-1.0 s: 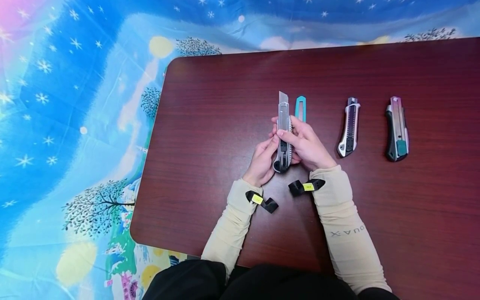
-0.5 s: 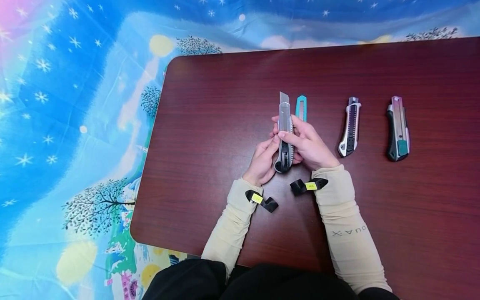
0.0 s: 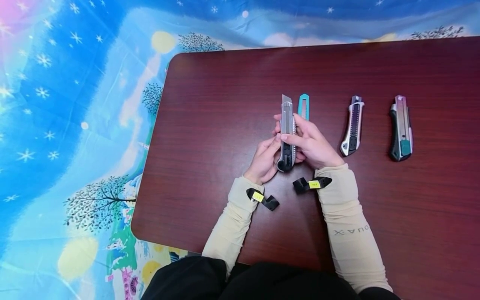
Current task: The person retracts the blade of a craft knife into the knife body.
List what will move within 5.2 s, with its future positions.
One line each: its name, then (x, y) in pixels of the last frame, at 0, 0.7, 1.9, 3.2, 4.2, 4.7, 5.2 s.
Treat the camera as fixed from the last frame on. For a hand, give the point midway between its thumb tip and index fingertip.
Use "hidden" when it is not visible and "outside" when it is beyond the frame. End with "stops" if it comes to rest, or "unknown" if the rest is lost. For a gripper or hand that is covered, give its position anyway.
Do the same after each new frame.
silver craft knife with black slider: (287, 135) (293, 131) (286, 123) stops
right hand: (280, 126) (287, 117) (282, 121) (280, 123) stops

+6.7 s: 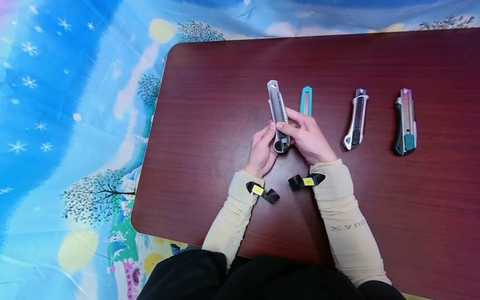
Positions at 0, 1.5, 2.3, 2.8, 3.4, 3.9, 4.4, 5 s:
silver craft knife with black slider: (278, 117) (272, 109) (268, 112) (267, 113) (266, 110) (266, 110) (265, 110) hidden
left hand: (284, 121) (273, 116) (272, 120) stops

